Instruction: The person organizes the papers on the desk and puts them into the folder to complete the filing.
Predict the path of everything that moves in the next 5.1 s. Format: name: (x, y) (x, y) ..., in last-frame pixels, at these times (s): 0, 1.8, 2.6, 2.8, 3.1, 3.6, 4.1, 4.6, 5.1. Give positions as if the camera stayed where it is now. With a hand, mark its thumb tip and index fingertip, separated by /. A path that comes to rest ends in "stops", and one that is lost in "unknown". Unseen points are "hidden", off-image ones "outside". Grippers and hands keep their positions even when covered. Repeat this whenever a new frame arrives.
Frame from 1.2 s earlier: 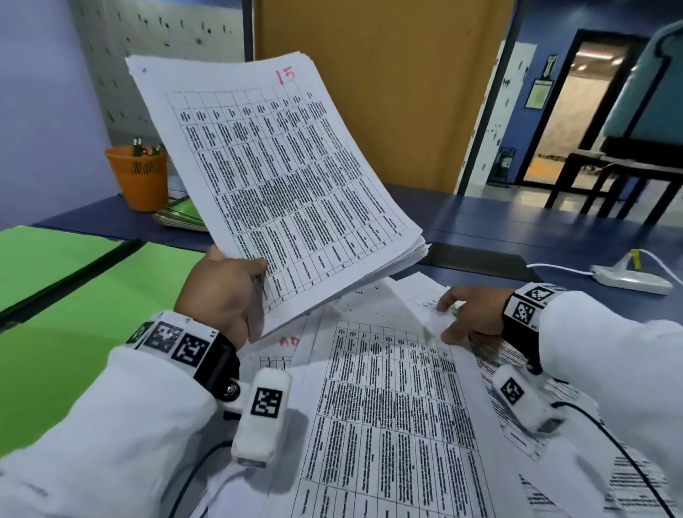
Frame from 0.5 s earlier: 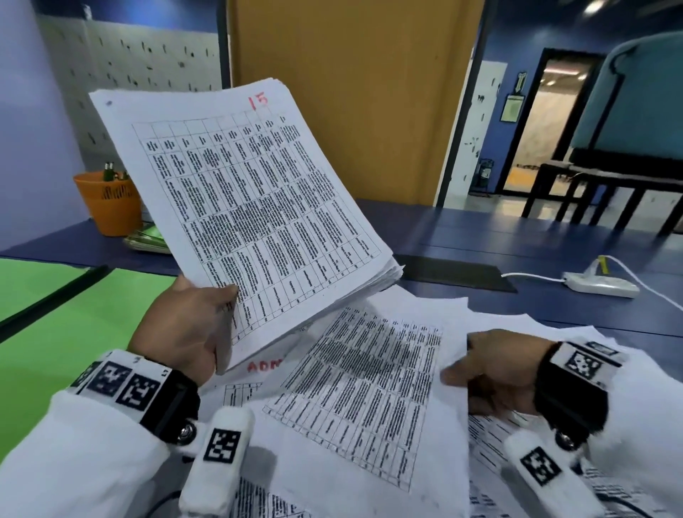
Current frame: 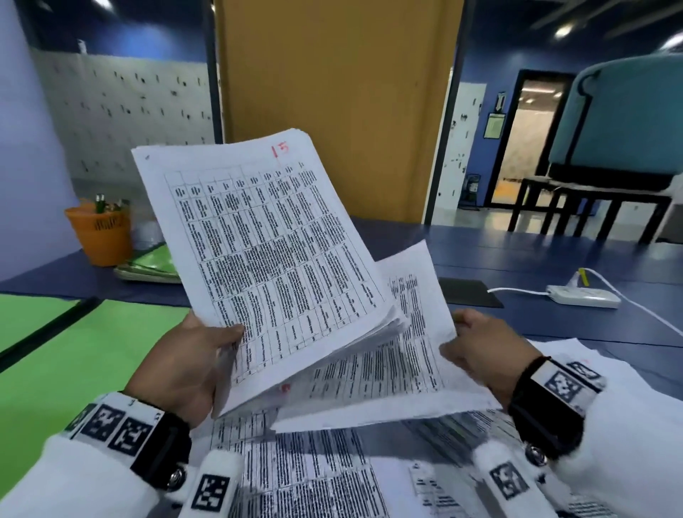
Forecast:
stack of printed papers: (269, 267) (367, 367) (365, 283) (370, 290) (371, 295) (373, 299) (364, 301) (351, 262) (367, 306)
left hand: (241, 329)/(245, 299) (320, 397)/(292, 396) (291, 289)/(260, 254) (307, 275)/(291, 242) (297, 286)/(287, 250) (280, 243)/(281, 202) (280, 239)/(269, 206) (267, 245)/(261, 213) (283, 305)/(275, 261)
right hand: (438, 355)/(430, 326) (427, 452)/(450, 431) (440, 306)/(466, 274) (428, 277)/(443, 265) (449, 284)/(449, 280) (478, 141)/(500, 91) (460, 184)/(495, 78) (441, 223)/(451, 207) (485, 181)/(485, 60)

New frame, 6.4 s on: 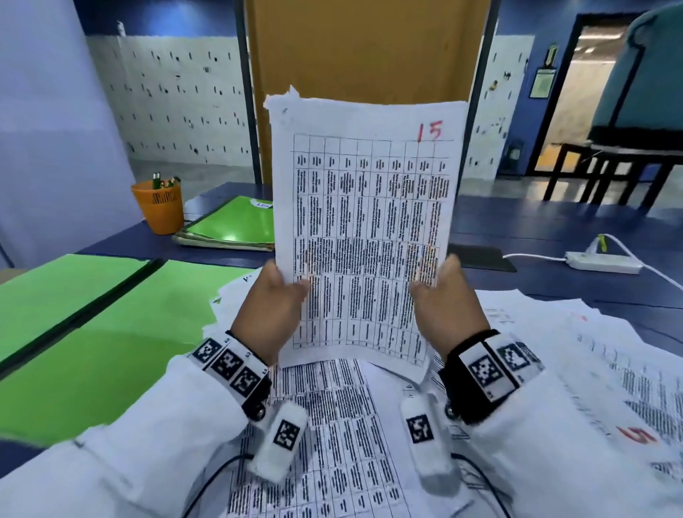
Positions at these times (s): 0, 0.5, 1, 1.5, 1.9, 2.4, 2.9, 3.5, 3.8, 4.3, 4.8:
stack of printed papers: (365, 235) (333, 169) (214, 190) (213, 192) (219, 192) (218, 201) (224, 200) (250, 215) (260, 219) (347, 229) (406, 215)
sheets marked Admin in red: (326, 438) (326, 438) (312, 426) (316, 417) (382, 360) (419, 351) (419, 345) (422, 295) (461, 203) (414, 256) (413, 223)
left hand: (309, 276)/(305, 269) (272, 234)/(278, 212) (209, 252)/(205, 236) (208, 259)/(206, 239) (206, 258)/(204, 240) (213, 257)/(211, 238) (217, 262)/(217, 238) (224, 269)/(228, 246) (231, 269)/(242, 250) (346, 284)/(353, 278) (303, 227)/(339, 235)
right hand: (422, 280)/(427, 272) (398, 196)/(409, 188) (351, 394)/(384, 374) (354, 392)/(368, 367) (405, 304)/(393, 272) (425, 320)/(429, 298) (427, 315)/(436, 298) (440, 266)/(442, 259) (525, 157)/(517, 166) (461, 234)/(464, 250) (474, 212)/(490, 235)

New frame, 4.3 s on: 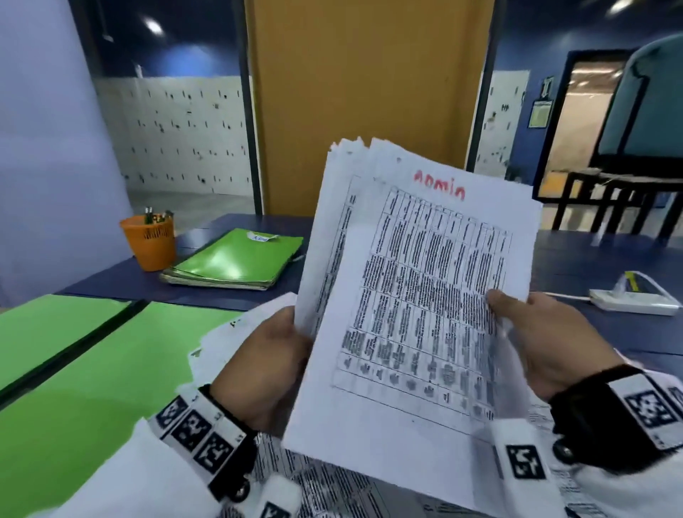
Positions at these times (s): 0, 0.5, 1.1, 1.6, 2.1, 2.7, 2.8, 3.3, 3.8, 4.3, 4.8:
stack of printed papers: (341, 278) (411, 264) (396, 285) (397, 290) (395, 287) (369, 239) (344, 223) (190, 210) (177, 206) (172, 210) (259, 241)
sheets marked Admin in red: (422, 310) (420, 276) (394, 291) (395, 295) (394, 295) (365, 250) (337, 231) (189, 210) (176, 206) (171, 210) (258, 241)
sheet marked Admin in red: (331, 486) (331, 486) (331, 486) (331, 486) (331, 486) (331, 486) (331, 486) outside (250, 478) (281, 434) (343, 353)
left hand: (341, 346)/(350, 336) (288, 279)/(332, 285) (314, 328)/(310, 291) (313, 331)/(314, 303) (314, 347)/(322, 312) (296, 317)/(298, 284) (281, 297)/(277, 261) (166, 274)/(148, 267) (172, 278)/(160, 264) (169, 280)/(154, 268) (226, 312)/(229, 282)
right hand: (477, 282)/(481, 299) (494, 261)/(515, 288) (465, 299)/(480, 292) (470, 340)/(460, 307) (459, 361)/(449, 319) (433, 319)/(444, 286) (415, 288)/(427, 254) (330, 438)/(388, 428) (332, 439)/(346, 408) (318, 383)/(347, 366) (393, 287)/(385, 287)

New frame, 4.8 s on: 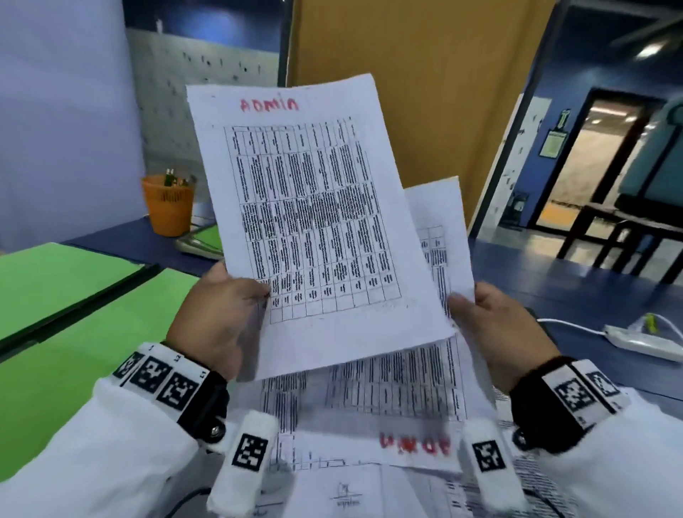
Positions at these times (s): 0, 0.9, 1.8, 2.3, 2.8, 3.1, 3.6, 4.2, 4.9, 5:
stack of printed papers: (312, 224) (385, 249) (397, 268) (392, 268) (396, 247) (377, 272) (293, 226) stops
sheets marked Admin in red: (312, 224) (385, 249) (396, 273) (392, 273) (396, 247) (377, 272) (293, 226) stops
sheets marked with red 5: hidden (476, 444) (476, 444) (476, 444) (476, 444) (476, 444) outside outside (520, 458) (518, 454)
left hand: (266, 294)/(275, 262) (313, 306)/(320, 273) (314, 315)/(314, 286) (317, 291)/(317, 265) (309, 279)/(322, 266) (306, 304)/(322, 294) (249, 253)/(233, 271) (262, 260)/(255, 266) (247, 267)/(256, 264) (248, 264)/(254, 263)
right hand: (442, 294)/(434, 293) (457, 298)/(466, 250) (445, 325)/(457, 305) (443, 316)/(459, 317) (475, 287)/(492, 278) (435, 320)/(447, 304) (479, 439)/(470, 391) (480, 434)/(467, 406) (477, 384)/(457, 362) (468, 392)/(457, 364)

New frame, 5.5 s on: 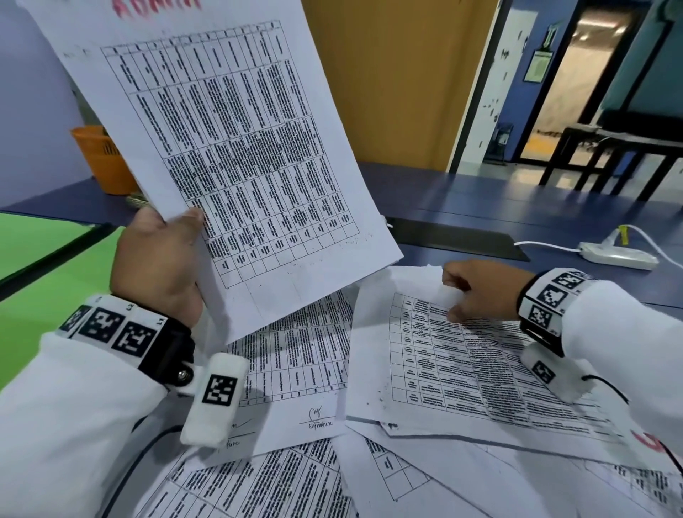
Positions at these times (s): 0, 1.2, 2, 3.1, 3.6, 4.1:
stack of printed papers: (241, 160) (393, 190) (402, 192) (372, 199) (371, 173) (346, 204)
sheets marked with red 5: (491, 363) (429, 190) (411, 176) (379, 196) (385, 171) (351, 200)
left hand: (195, 204)/(197, 210) (294, 246)/(315, 224) (310, 242)/(302, 198) (300, 261)/(297, 240) (282, 249)/(293, 218) (281, 259)/(287, 248)
right hand: (445, 319)/(453, 292) (491, 174)/(498, 167) (474, 193)/(507, 148) (443, 241)/(436, 230) (443, 224)/(451, 208) (436, 256)/(429, 246)

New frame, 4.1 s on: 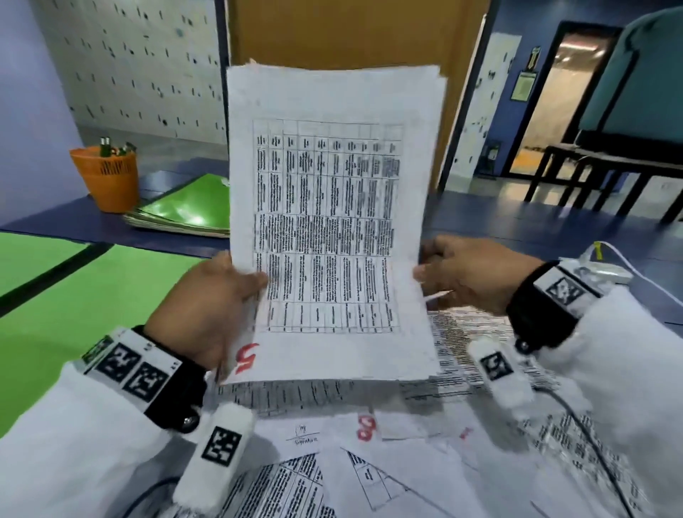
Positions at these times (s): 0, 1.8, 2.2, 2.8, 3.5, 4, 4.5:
stack of printed papers: (331, 226) hidden hidden (277, 200) (278, 200) (263, 209) (317, 225)
sheets marked with red 5: (331, 226) hidden hidden (277, 200) (278, 200) (263, 209) (283, 172)
sheets marked IT LOGS: (576, 459) outside outside outside (608, 504) (437, 188) (389, 245)
right hand: (415, 274)/(408, 264) (577, 441)/(544, 411) (627, 481)/(557, 418) (608, 468)/(579, 430) (604, 435)/(584, 419) (493, 192)/(476, 161) (428, 238)/(438, 215)

